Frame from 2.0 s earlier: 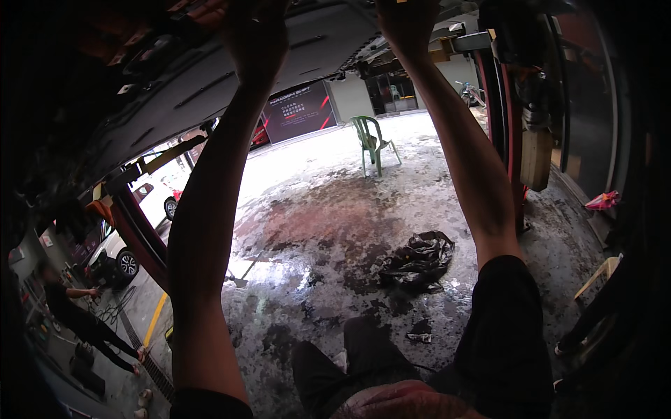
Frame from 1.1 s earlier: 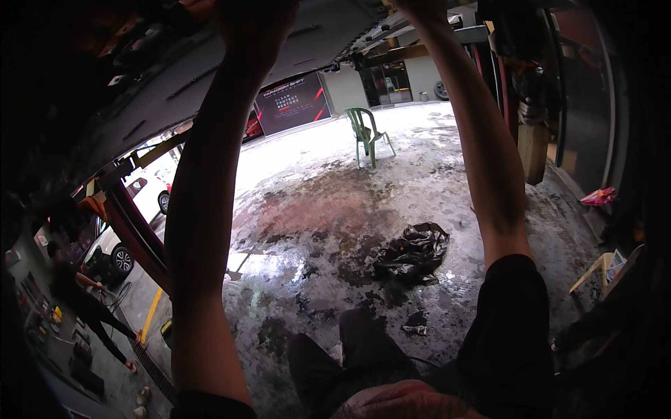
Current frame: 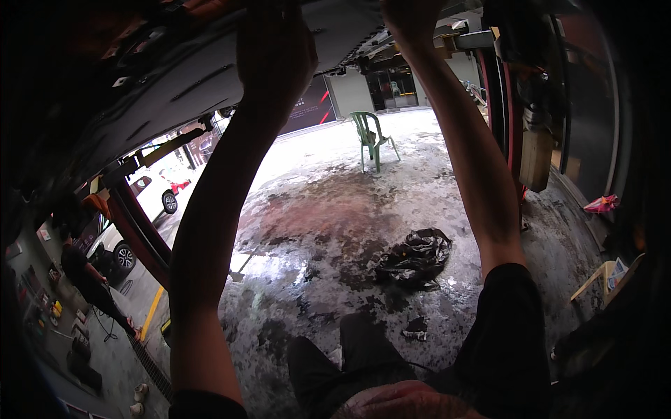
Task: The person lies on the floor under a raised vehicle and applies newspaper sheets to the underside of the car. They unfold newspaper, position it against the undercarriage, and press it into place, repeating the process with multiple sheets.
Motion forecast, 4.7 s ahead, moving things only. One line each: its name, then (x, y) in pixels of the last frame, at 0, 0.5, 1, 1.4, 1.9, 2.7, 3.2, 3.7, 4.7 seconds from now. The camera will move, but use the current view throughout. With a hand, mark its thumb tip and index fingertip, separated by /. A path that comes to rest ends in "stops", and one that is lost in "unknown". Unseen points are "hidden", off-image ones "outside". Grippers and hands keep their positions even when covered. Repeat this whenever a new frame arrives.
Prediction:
yellow masking tape roll: hidden hidden hidden (406, 11) (408, 3) (436, 9) (434, 153) (418, 258) (379, 377)
left hand: (292, 24)/outside (332, 35)/outside (328, 26)/outside (303, 35)/outside (290, 29)/outside (276, 39)/outside (293, 111)/(281, 54) (317, 363)/(302, 353) (310, 370)/(293, 359)
right hand: outside outside outside (355, 3)/outside (361, 10)/outside (385, 7)/outside (397, 166)/(396, 155) (373, 385)/(358, 382) (340, 367)/(338, 366)

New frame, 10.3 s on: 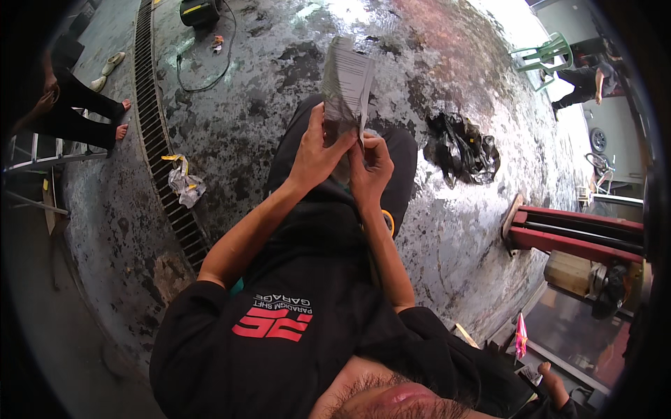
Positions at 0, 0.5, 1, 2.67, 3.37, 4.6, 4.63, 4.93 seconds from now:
newspaper sheet with dense text: (348, 89) (345, 136) (339, 132) (355, 118) (338, 118) (327, 140) (327, 141) (337, 150)
left hand: (353, 133)/(338, 109) (340, 148)/(341, 139) (330, 143)/(334, 136) (361, 153)/(342, 121) (285, 112)/(286, 117) (289, 137)/(285, 136) (288, 137)/(285, 135) (308, 153)/(287, 135)
right hand: (352, 141)/(355, 143) (361, 149)/(348, 153) (348, 146)/(338, 148) (347, 147)/(350, 150) (388, 142)/(386, 145) (374, 151)/(381, 150) stops

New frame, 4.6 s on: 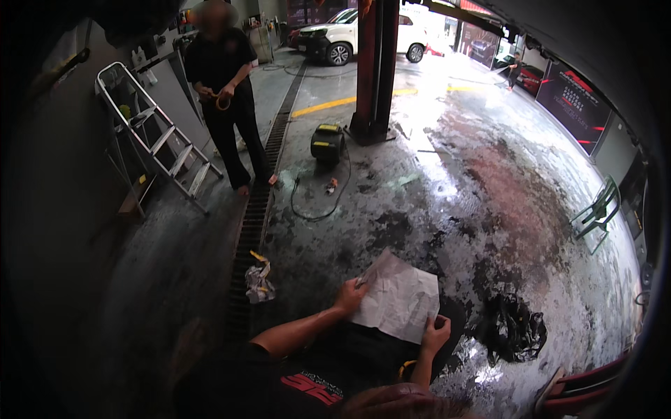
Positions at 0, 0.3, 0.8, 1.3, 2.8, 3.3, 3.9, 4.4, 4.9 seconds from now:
newspaper sheet with dense text: (396, 297) (402, 307) (394, 302) (396, 302) (415, 288) (449, 285) hidden hidden hidden
newspaper sheet with headline and portraits: hidden hidden hidden hidden hidden hidden (507, 210) (494, 252) (502, 271)
left hand: (368, 284)/(365, 282) (379, 302)/(367, 282) (377, 293)/(371, 283) (377, 294)/(371, 285) (388, 249)/(376, 259) (390, 244)/(384, 242) (389, 156)/(384, 158) (393, 193)/(387, 193) (425, 226)/(413, 225)
right hand: (431, 317)/(437, 317) (429, 317)/(435, 317) (423, 314)/(429, 314) (424, 316)/(430, 315) (464, 304)/(465, 302) (505, 317)/(516, 305) (614, 249)/(615, 250) (586, 276)/(586, 272) (590, 299)/(592, 295)

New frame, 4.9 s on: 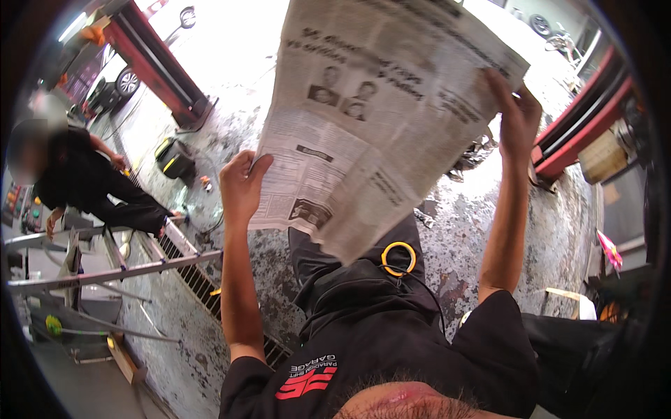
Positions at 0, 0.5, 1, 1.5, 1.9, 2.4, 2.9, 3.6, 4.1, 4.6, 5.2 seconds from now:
newspaper sheet with dense text: hidden hidden hidden hidden hidden hidden hidden (376, 139) (388, 150) (410, 136) (388, 118)
newspaper sheet with headline and portraits: (367, 126) (366, 152) (372, 153) (377, 153) (380, 144) (376, 165) (382, 167) (320, 154) (327, 124) (313, 120) (278, 92)
left hand: (268, 157)/(260, 166) (266, 183)/(256, 196) (278, 193)/(274, 201) (282, 186)/(279, 172) (343, 114)/(331, 82) (419, 74)/(406, 57) (401, 43)/(389, 44) (337, 74)/(341, 66) (320, 65)/(336, 53) (323, 1)/outside outside

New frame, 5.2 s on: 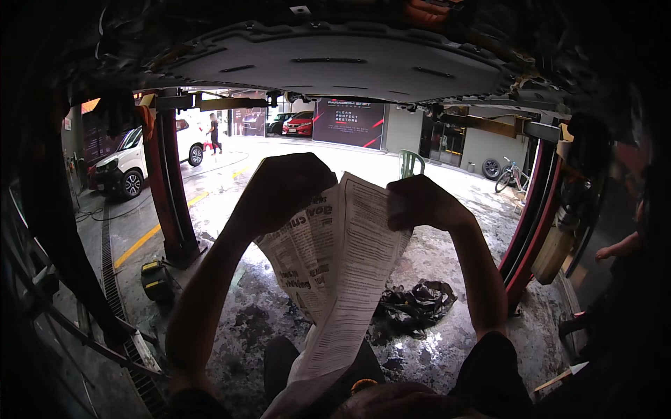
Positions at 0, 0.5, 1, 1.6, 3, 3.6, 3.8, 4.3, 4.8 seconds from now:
newspaper sheet with dense text: (356, 272) (394, 256) (427, 287) (480, 251) (355, 178) (379, 135) (371, 135) (370, 147) (322, 187)
newspaper sheet with headline and portraits: (304, 251) (288, 255) (277, 263) (297, 331) (295, 374) (312, 369) (314, 366) (294, 351) (294, 351)
left hand: (322, 193)/(328, 183) (276, 175)/(279, 171) (208, 201)/(210, 202) (217, 287)/(214, 290) (329, 377)/(330, 375) (326, 373)/(326, 370) (326, 368)/(326, 365) (277, 243)/(225, 205) (242, 220)/(251, 219)
right hand: (385, 218)/(388, 207) (424, 179)/(415, 165) (491, 186)/(497, 191) (550, 208)/(559, 203) (398, 137)/(427, 95) (354, 132)/(359, 90) (341, 141)/(330, 103) (326, 174)/(306, 154) (376, 185)/(388, 144)

